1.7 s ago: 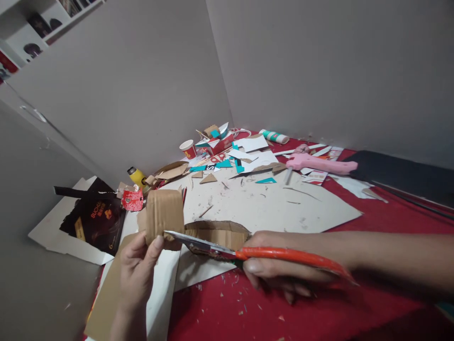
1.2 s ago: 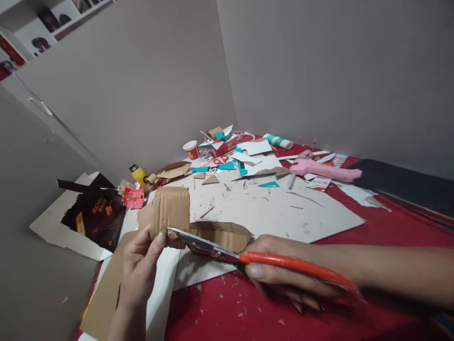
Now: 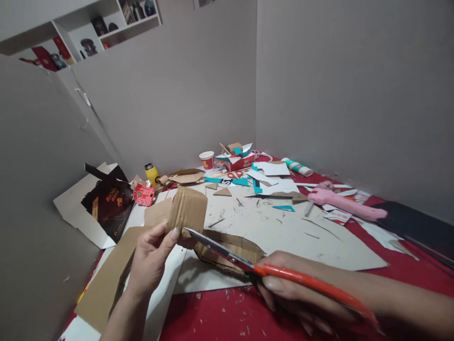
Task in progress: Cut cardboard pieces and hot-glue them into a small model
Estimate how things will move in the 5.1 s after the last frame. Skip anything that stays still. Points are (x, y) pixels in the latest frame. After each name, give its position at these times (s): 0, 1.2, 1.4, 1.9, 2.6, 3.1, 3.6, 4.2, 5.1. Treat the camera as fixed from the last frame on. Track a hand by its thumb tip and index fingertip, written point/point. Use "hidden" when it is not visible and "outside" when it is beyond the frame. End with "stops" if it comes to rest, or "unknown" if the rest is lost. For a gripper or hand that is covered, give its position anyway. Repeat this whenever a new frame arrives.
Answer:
scissors with orange and green handles: (257, 271) (259, 273) (251, 261) (249, 265) (239, 286) stops
folded brown cardboard strip with a hole: (187, 214) (191, 217) (186, 215) (155, 215) (176, 219) (185, 220) (181, 221) (149, 224) (197, 230)
left hand: (179, 231)/(186, 227) (182, 234)/(190, 229) (181, 229)/(184, 225) (155, 219)/(156, 217) (178, 235)/(172, 216) (192, 240)/(190, 225) (186, 239)/(190, 226) (168, 229)/(170, 222) (195, 253)/(197, 235)
right hand: (265, 279)/(281, 310) (262, 285)/(293, 304) (256, 280)/(272, 285) (256, 287)/(269, 285) (202, 252)/(198, 238) (193, 238)/(196, 242) (186, 234)/(193, 241) (169, 267)/(186, 269) (216, 222)/(216, 234)

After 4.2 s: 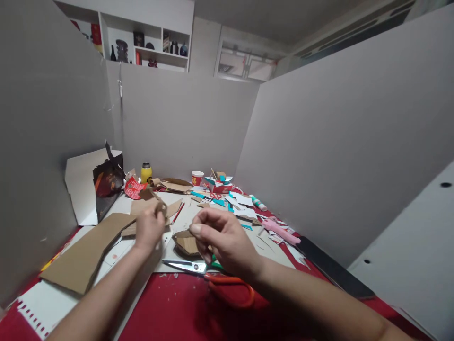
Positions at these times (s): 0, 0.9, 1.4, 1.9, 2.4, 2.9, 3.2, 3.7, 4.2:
folded brown cardboard strip with a hole: (153, 204) (198, 212) (202, 219) (191, 208) (206, 220) (207, 219) (212, 210) (207, 220) (210, 214)
left hand: (168, 212)/(172, 207) (195, 227)/(196, 218) (195, 219)/(199, 211) (184, 209)/(186, 205) (194, 217)/(194, 205) (200, 219)/(191, 198) (198, 227)/(202, 199) (188, 225)/(206, 219) (196, 224)/(193, 223)
right hand: (191, 219)/(198, 226) (216, 206)/(209, 219) (210, 231)/(204, 236) (219, 221)/(216, 230) (221, 212)/(219, 221) (221, 216)/(217, 223) (225, 215)/(219, 222) (223, 223)/(211, 227) (225, 218)/(215, 216)

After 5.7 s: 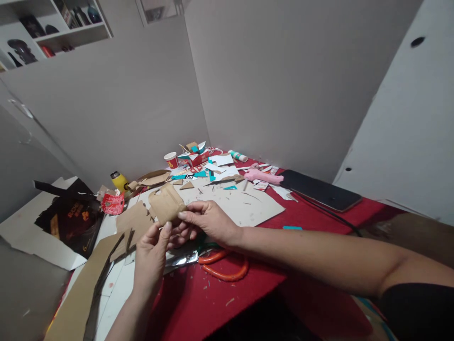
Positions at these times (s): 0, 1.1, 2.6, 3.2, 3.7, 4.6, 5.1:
scissors with orange and green handles: (203, 257) (203, 257) (201, 257) (224, 250) (217, 247) (226, 252) (226, 252)
folded brown cardboard strip with a hole: (167, 205) (167, 205) (141, 210) (135, 218) (131, 216) (143, 212) (161, 211)
left hand: (173, 224)/(175, 219) (177, 222)/(178, 221) (144, 218)/(147, 222) (133, 219)/(138, 225) (134, 223)/(139, 225) (147, 226)/(136, 217) (141, 221)/(141, 213)
right hand: (178, 214)/(177, 219) (175, 216)/(181, 226) (223, 255)/(218, 250) (236, 262)/(238, 258) (225, 271)/(228, 261) (218, 238)/(210, 227) (168, 206)/(159, 202)

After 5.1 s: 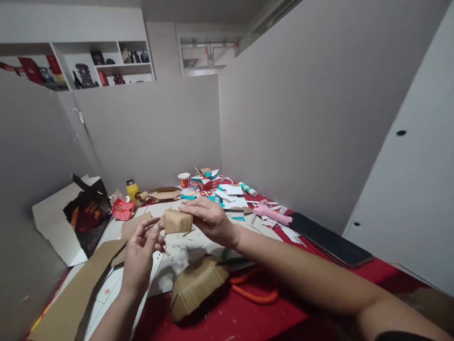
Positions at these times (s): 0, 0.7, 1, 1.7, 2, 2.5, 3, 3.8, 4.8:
folded brown cardboard strip with a hole: (178, 222) (184, 260) (187, 265) (189, 270) (189, 268) (189, 251) (176, 232) (178, 221) (172, 221)
left hand: (160, 226)/(158, 219) (175, 237)/(177, 228) (178, 243)/(176, 232) (169, 244)/(171, 241) (169, 244)/(172, 245) (175, 236)/(172, 216) (163, 241)/(170, 224) (172, 230)/(172, 234) (176, 237)/(176, 244)
right hand: (186, 218)/(179, 212) (180, 237)/(179, 234) (180, 236)/(181, 237) (192, 240)/(183, 243) (191, 240)/(186, 246) (188, 224)/(181, 217) (190, 214)/(187, 226) (185, 232)/(193, 235) (185, 228)/(185, 229)

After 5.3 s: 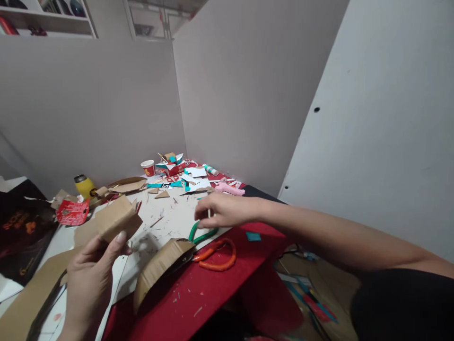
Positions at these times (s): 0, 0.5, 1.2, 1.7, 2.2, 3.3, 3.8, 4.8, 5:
scissors with orange and green handles: (197, 250) (199, 239) (207, 235) (182, 213) (190, 221) (186, 208) (192, 206) stops
folded brown cardboard strip with a hole: (119, 221) (205, 271) (112, 221) (130, 232) (157, 226) (121, 230) (158, 236) (162, 239) (158, 224)
left hand: (123, 238)/(121, 241) (203, 294)/(199, 276) (117, 229)/(115, 221) (136, 242)/(137, 236) (154, 243)/(139, 223) (125, 235)/(112, 220) (164, 246)/(148, 235) (163, 245)/(156, 239) (153, 236)/(140, 224)
right hand: (200, 230)/(198, 227) (219, 245)/(211, 241) (216, 244)/(216, 241) (166, 236)/(170, 221) (170, 238)/(176, 227) (183, 209)/(184, 201) (172, 247)/(159, 231) (170, 240)/(161, 240) (172, 230)/(164, 226)

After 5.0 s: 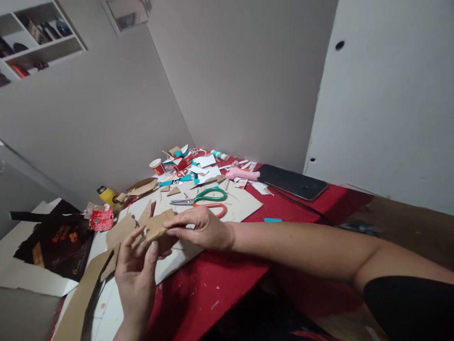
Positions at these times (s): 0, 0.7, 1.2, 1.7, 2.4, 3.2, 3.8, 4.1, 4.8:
scissors with orange and green handles: (198, 202) (194, 204) (194, 204) (191, 256) (186, 261) (200, 223) (204, 212) stops
folded brown cardboard strip with a hole: (157, 230) (135, 236) (114, 240) (110, 239) (115, 236) (114, 240) (118, 237) (131, 230) (157, 251)
left hand: (154, 242)/(142, 231) (129, 241)/(128, 240) (116, 246)/(116, 239) (111, 247)/(110, 240) (115, 247)/(121, 242) (105, 247)/(106, 248) (115, 250)/(108, 250) (132, 251)/(124, 253) (165, 268)/(146, 234)
right hand: (170, 235)/(163, 232) (217, 212)/(214, 211) (202, 212)/(205, 206) (190, 286)/(205, 267) (182, 259)/(203, 297) (198, 232)/(214, 225) (174, 221)/(174, 212) (132, 246)/(137, 235) (157, 258)/(162, 254)

